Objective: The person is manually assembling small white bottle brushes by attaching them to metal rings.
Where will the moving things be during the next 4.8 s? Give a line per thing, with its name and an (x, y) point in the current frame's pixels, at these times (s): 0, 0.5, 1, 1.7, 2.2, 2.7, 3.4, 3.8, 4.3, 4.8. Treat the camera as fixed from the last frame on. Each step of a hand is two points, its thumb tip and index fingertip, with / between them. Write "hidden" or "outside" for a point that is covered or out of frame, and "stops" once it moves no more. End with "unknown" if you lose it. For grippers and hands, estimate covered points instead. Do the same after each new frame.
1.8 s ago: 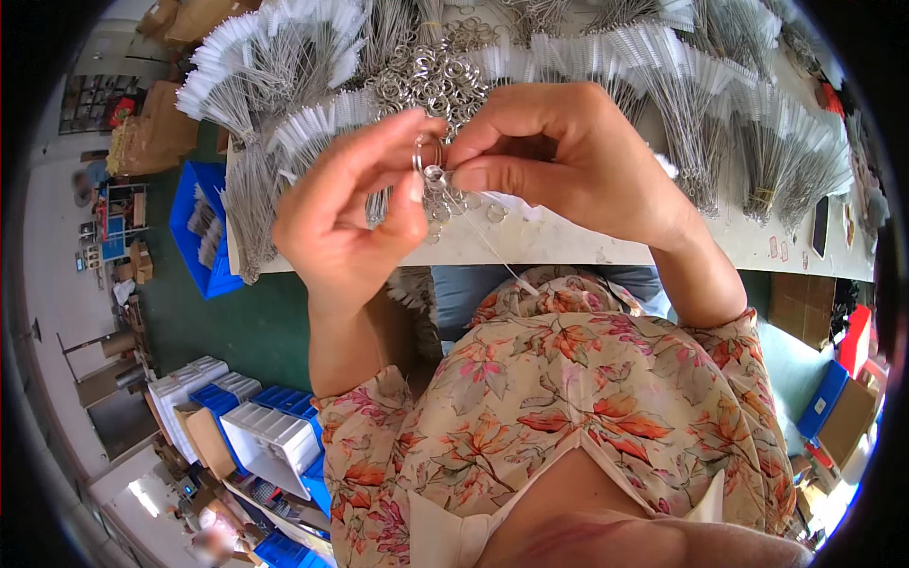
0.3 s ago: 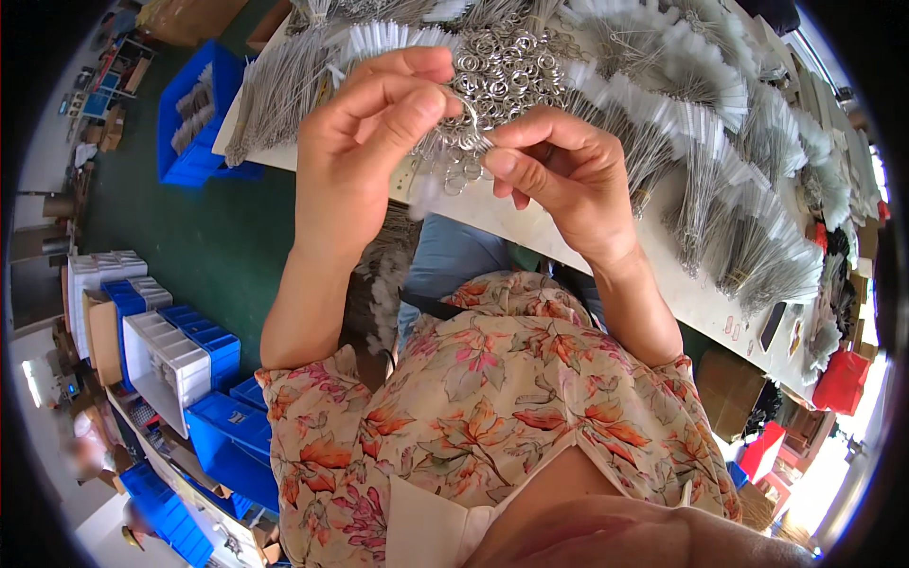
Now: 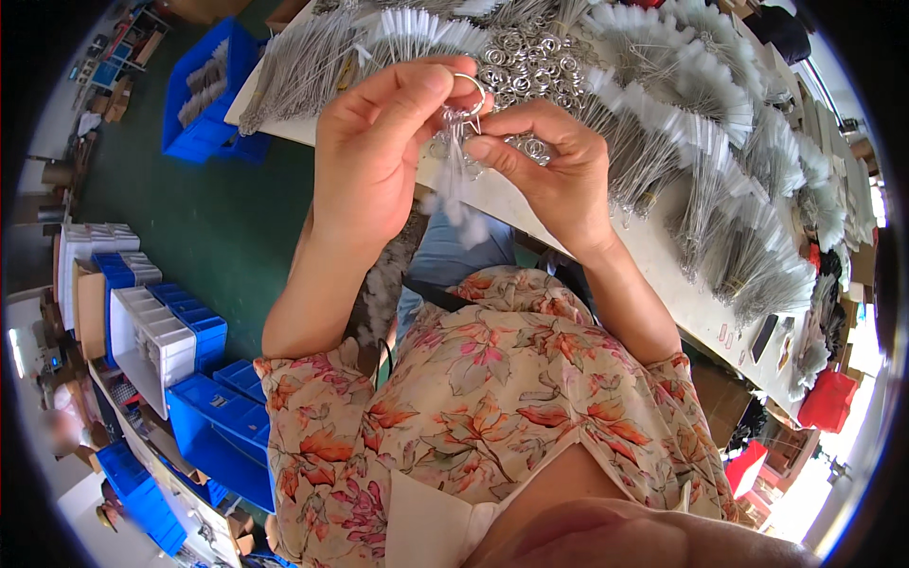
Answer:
metal ring with white bottle brushes: (456, 139) (424, 155) (341, 207) hidden hidden hidden hidden hidden hidden hidden
left hand: (428, 82)/(460, 73) (404, 96)/(440, 95) (349, 208)/(350, 197) (402, 268)/(396, 259) outside outside outside (511, 2)/(498, 1) outside outside
right hand: (476, 151)/(483, 128) (462, 109)/(453, 109) (464, 194)/(453, 197) (502, 216)/(492, 221) (626, 133)/(613, 133) (690, 73)/(685, 74) (652, 47)/(655, 58) (652, 44)/(648, 48) (783, 140)/(784, 141) (765, 151)/(767, 159)

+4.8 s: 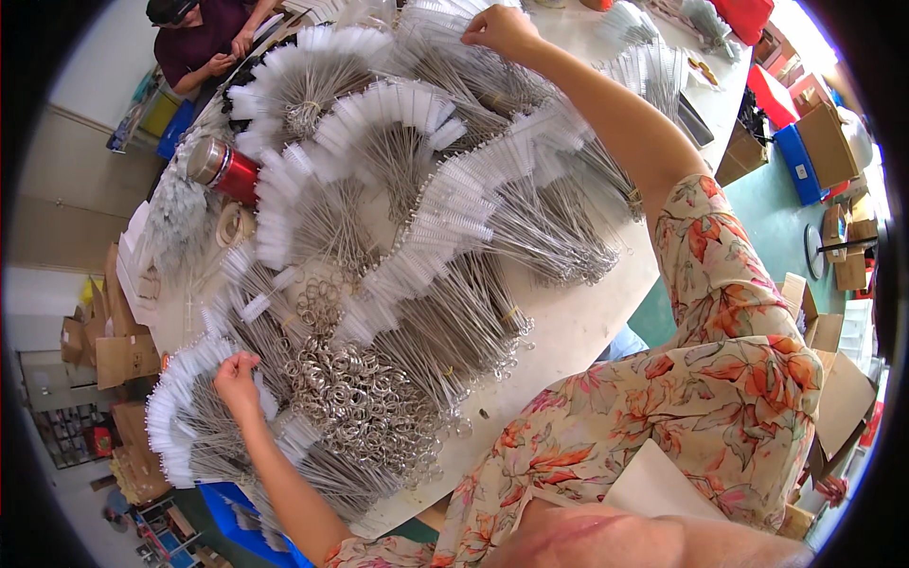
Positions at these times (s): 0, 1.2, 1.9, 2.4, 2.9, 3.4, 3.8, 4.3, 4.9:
bunch of white bottle brushes: (224, 341) (234, 453) (295, 493) (374, 360) (516, 413) (528, 402) (582, 283) (489, 389) (469, 414)
metal ring: hidden hidden hidden hidden hidden (454, 422) (456, 411) (449, 416) (430, 441)
left hand: (242, 351)/(247, 354) (266, 467)/(271, 453) (319, 502)/(327, 486) (415, 395)/(401, 376) (496, 406)/(491, 411) (517, 427)/(504, 421) (466, 409)/(457, 408) (450, 416)/(444, 417) (420, 445)/(423, 439)
right hand: (466, 42)/(476, 40) (470, 72)/(481, 71) (462, 72)/(469, 61) (387, 409)/(378, 404) (474, 365)/(462, 382) (526, 413)/(528, 409) (533, 364)/(532, 357) (474, 414)/(472, 410) (462, 438)/(459, 433)

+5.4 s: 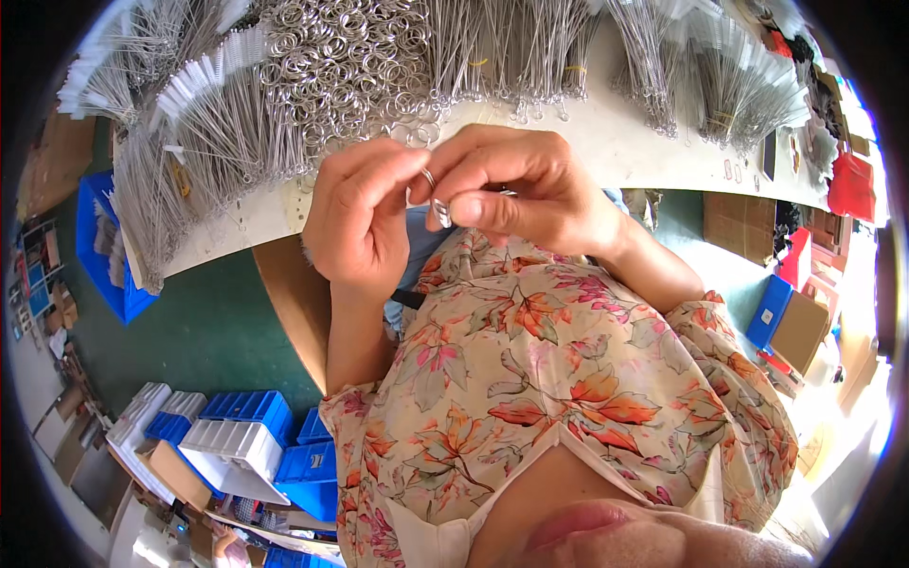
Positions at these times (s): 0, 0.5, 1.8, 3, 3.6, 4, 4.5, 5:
bunch of white bottle brushes: (476, 207) (581, 141) (563, 149) (594, 145) stops
metal ring: (428, 182) (421, 207) (464, 147) (496, 153) stops
left hand: (403, 164)/(409, 148) (405, 209)/(418, 175) (304, 150)/(291, 117) (231, 96)/(220, 112) (204, 100)/(199, 110) (162, 61)/(164, 50) (176, 79)/(187, 59) (209, 108)/(232, 91)
right hand: (459, 224)/(447, 216) (472, 208)/(453, 202) (482, 157)/(481, 148) outside outside (652, 28)/(655, 32) (810, 73)/(804, 64) (788, 94)/(791, 102)

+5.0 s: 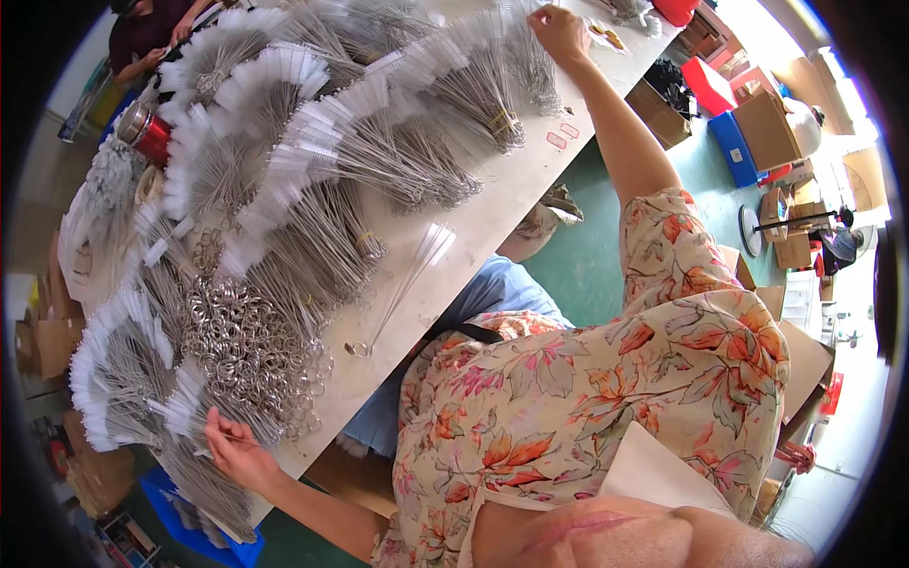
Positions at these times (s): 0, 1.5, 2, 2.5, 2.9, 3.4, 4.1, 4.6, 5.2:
bunch of white bottle brushes: (408, 287) (408, 287) (408, 287) (392, 323) (345, 378) (346, 392) (330, 404) (319, 449) (312, 529)
metal ring: (361, 349) hidden (356, 343) (348, 352) (339, 378) (321, 384) (302, 391) (298, 433) (266, 499)
bunch of thin white bottle brushes: hidden (360, 370) (480, 206) (376, 348) (366, 353) (330, 386) (332, 389) (318, 442) (311, 521)
left hand: (203, 427)/(207, 407) (353, 385)/(330, 372) (366, 351)/(356, 354) (356, 356)/(354, 365) (332, 387)/(318, 372) (323, 397)/(291, 383) (286, 397)/(288, 386) (282, 453)/(284, 439) (270, 544)/(266, 531)
right hand: (525, 18)/(536, 17) (349, 375)/(364, 380) (453, 261)/(455, 263) (377, 352)/(371, 349) (360, 369)/(358, 364) (317, 385)/(320, 389) (328, 390)/(321, 387) (310, 435)/(304, 432) (300, 502)/(289, 496)

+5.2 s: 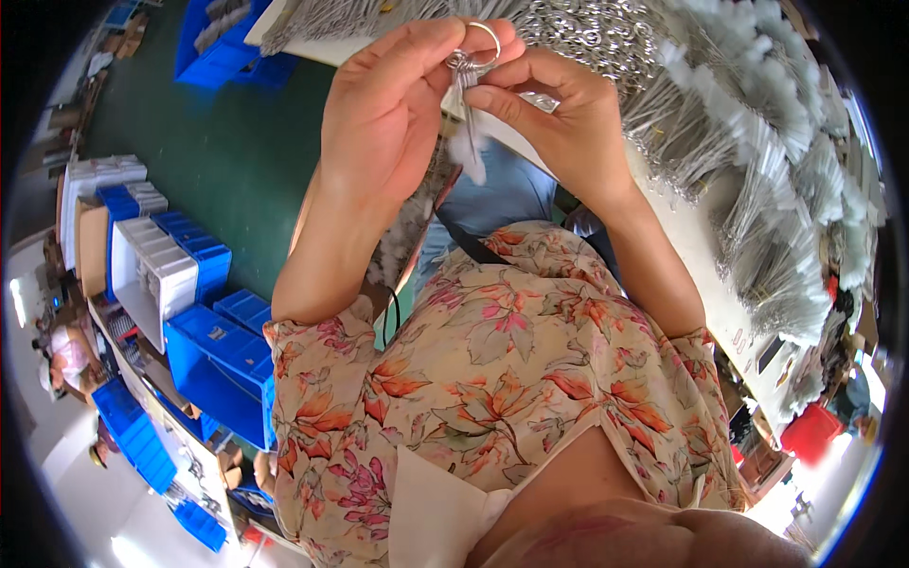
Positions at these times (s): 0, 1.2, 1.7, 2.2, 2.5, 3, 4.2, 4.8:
left hand: (421, 36)/(468, 35) (421, 209)/(418, 209) outside outside outside outside outside (477, 7)/(491, 23)
right hand: (484, 97)/(488, 81) (494, 169)/(501, 167) (600, 131)/(603, 130) (753, 77)/(755, 80) (734, 50)/(734, 55) unknown

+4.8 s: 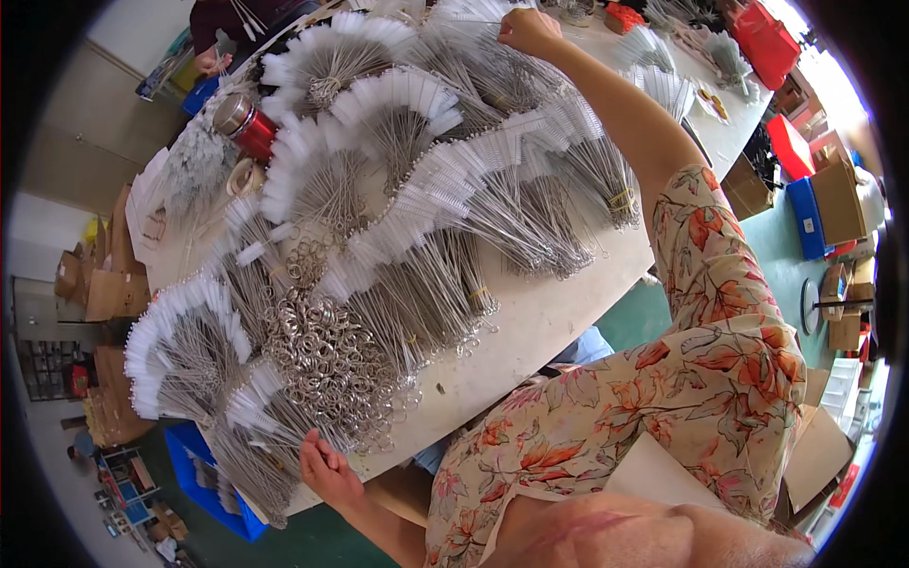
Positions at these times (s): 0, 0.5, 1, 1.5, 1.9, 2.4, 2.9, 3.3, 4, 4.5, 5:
bunch of white bottle brushes: (270, 423) (273, 389) (449, 424) (565, 265) (496, 433) (510, 348) (448, 424) (458, 392) (452, 405) (404, 460) (400, 461)
metal ring: hidden hidden hidden (396, 414) (396, 414) (398, 412) (395, 453) (397, 463) (406, 477) (390, 483) (389, 473)
left hand: (301, 448)/(313, 434) (333, 390)/(331, 367) (425, 376)/(416, 378) (489, 390)/(477, 377) (495, 441)/(486, 438) (409, 408)/(400, 411) (387, 448)/(381, 435) (407, 461)/(382, 444) (409, 476)/(396, 457) (402, 476)/(360, 472) (395, 469)/(351, 458)
right hand: (499, 41)/(504, 37) (383, 76)/(378, 98) (427, 328)/(409, 337) (540, 316)/(537, 315) (490, 431)/(504, 438) (484, 367)/(483, 363) (424, 458)/(414, 456) (442, 449)/(425, 454) (443, 468)/(434, 469) (404, 468)/(403, 466) (398, 463)/(402, 457)

